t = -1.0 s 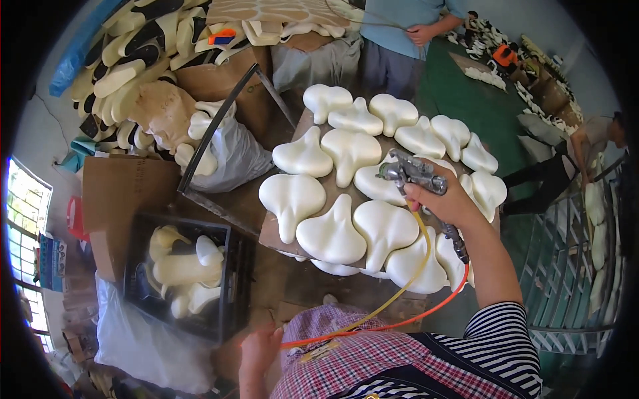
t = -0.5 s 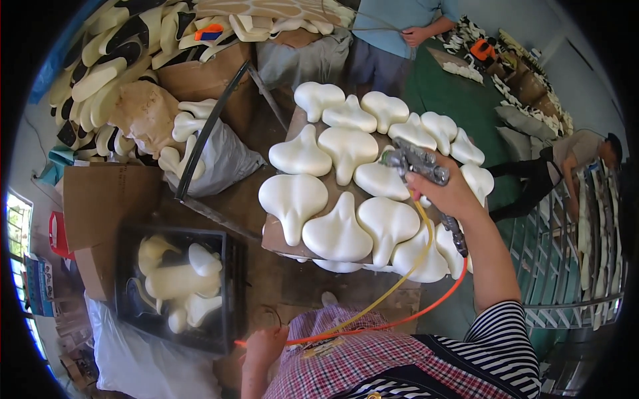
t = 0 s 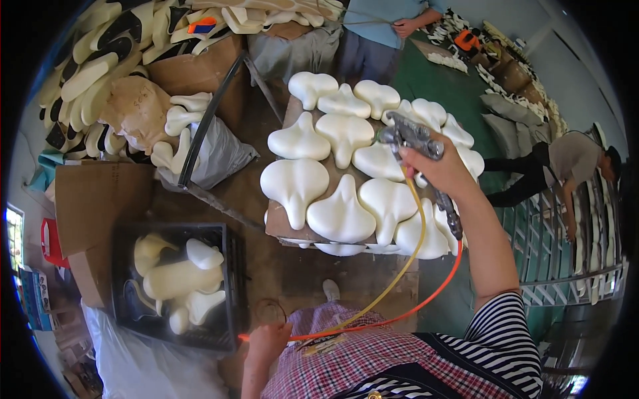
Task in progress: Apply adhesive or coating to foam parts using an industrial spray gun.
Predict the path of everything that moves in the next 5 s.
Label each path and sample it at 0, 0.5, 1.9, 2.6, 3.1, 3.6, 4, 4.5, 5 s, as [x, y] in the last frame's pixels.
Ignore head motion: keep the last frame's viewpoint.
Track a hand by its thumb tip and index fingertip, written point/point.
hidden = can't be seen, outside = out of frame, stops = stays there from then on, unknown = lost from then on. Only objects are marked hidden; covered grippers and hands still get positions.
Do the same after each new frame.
metal spray gun: [413, 138] [418, 222] [487, 170] [487, 187] [490, 210] [466, 270] [483, 295] [505, 294] [506, 293]
orange and yellow hoses: [319, 333] [318, 345] [367, 323] [377, 317] [369, 333] [359, 357] [362, 369] [370, 374] [388, 363]
left hand: [288, 327]/[282, 332] [284, 338]/[276, 342] [346, 318]/[337, 324] [361, 312]/[352, 318] [349, 333]/[342, 335] [340, 354]/[332, 358] [342, 367]/[332, 369] [352, 369]/[342, 371] [374, 358]/[363, 361]
right hand: [403, 154]/[399, 141] [406, 244]/[402, 215] [478, 187]/[475, 169] [482, 196]/[477, 178] [482, 227]/[478, 205] [462, 284]/[457, 256] [473, 309]/[471, 292] [489, 310]/[489, 299] [496, 309]/[495, 287]

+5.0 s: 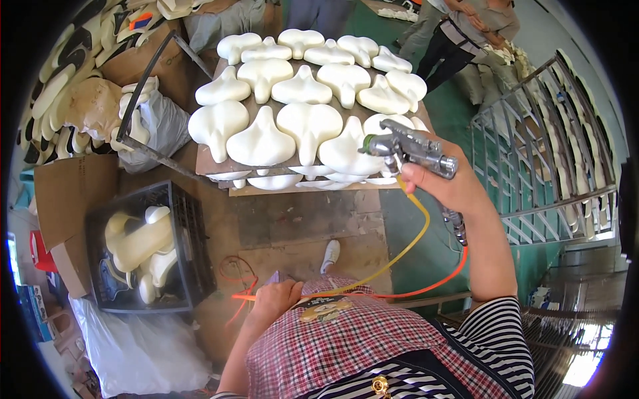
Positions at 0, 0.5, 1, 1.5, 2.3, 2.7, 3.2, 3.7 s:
metal spray gun: [414, 152] [424, 142] [460, 82] [449, 90] [460, 122] [470, 165] [478, 183] [483, 196]
orange and yellow hoses: [321, 294] [358, 268] [377, 251] [379, 247] [363, 270] [361, 289] [361, 302] [368, 305]
left hand: [300, 286]/[292, 293] [337, 260]/[327, 270] [357, 245]/[346, 256] [361, 240]/[353, 249] [343, 269]/[335, 274] [338, 288]/[331, 290] [339, 296]/[330, 302] [351, 301]/[341, 302]
right hand: [404, 175]/[396, 147] [424, 156]/[410, 129] [453, 95]/[448, 89] [447, 98]/[438, 87] [457, 137]/[447, 119] [466, 178]/[457, 154] [468, 204]/[463, 177] [476, 212]/[472, 187]

